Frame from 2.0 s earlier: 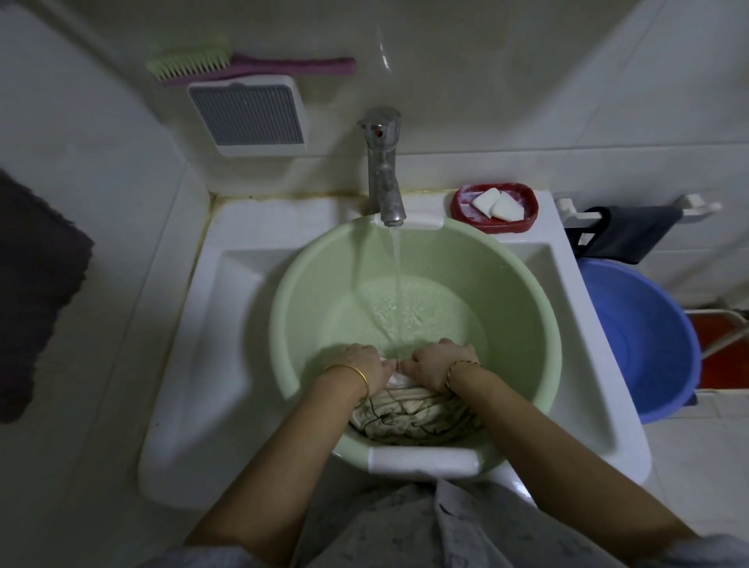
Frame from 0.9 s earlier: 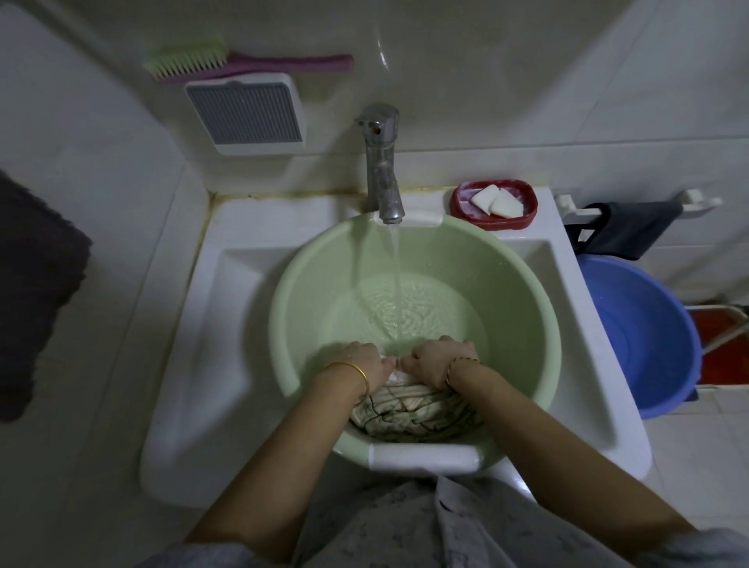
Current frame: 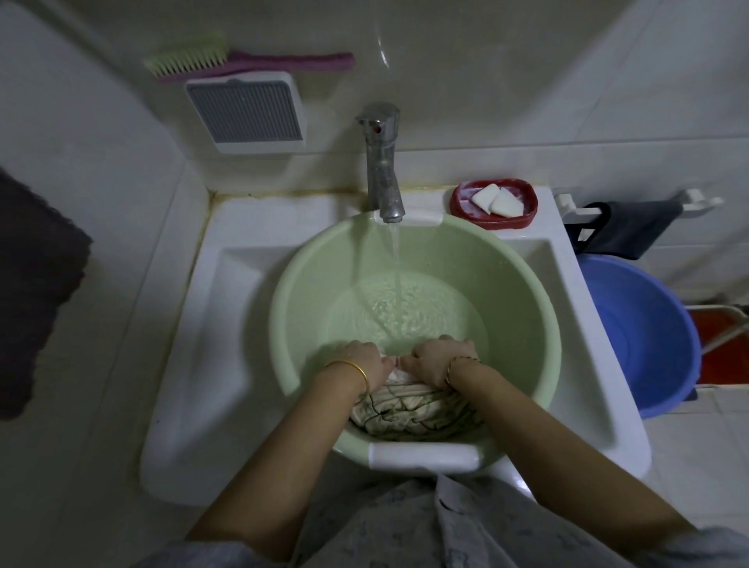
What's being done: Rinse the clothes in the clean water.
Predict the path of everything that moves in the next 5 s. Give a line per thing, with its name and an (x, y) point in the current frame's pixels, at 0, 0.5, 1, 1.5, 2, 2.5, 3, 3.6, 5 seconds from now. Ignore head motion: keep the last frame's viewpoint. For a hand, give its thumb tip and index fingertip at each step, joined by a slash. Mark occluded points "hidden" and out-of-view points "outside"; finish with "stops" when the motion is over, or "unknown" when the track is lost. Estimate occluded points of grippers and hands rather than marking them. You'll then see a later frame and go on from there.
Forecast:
left hand: (391, 354)/(371, 352) (392, 354)/(369, 352) (392, 354)/(369, 352) (392, 353)/(368, 352) (392, 353)/(369, 351) (392, 355)/(367, 352) (391, 354)/(368, 352) (392, 355)/(367, 354) (401, 360)/(381, 338)
right hand: (399, 353)/(417, 362) (401, 353)/(418, 362) (400, 354)/(418, 364) (400, 354)/(417, 363) (400, 353)/(417, 362) (401, 353)/(417, 360) (399, 353)/(418, 362) (401, 353)/(417, 362) (410, 364)/(422, 355)

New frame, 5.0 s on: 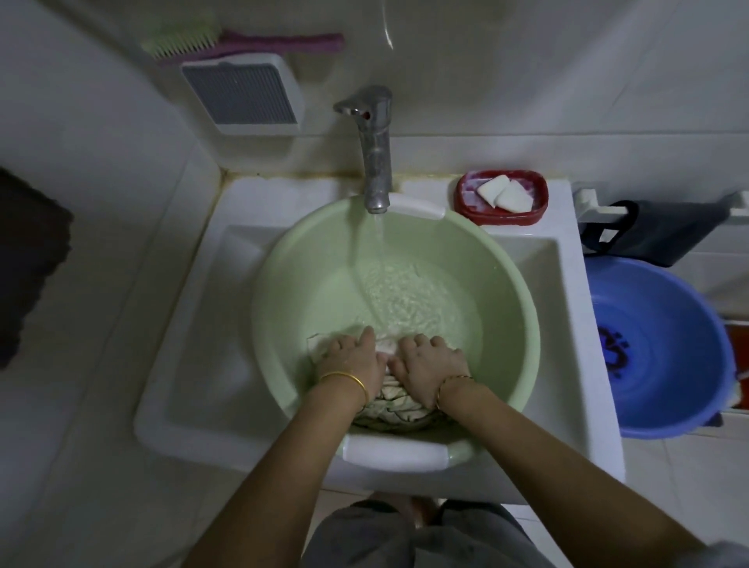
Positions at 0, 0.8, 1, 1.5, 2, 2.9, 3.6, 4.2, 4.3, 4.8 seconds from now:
left hand: (381, 350)/(366, 326) (382, 350)/(368, 341) stops

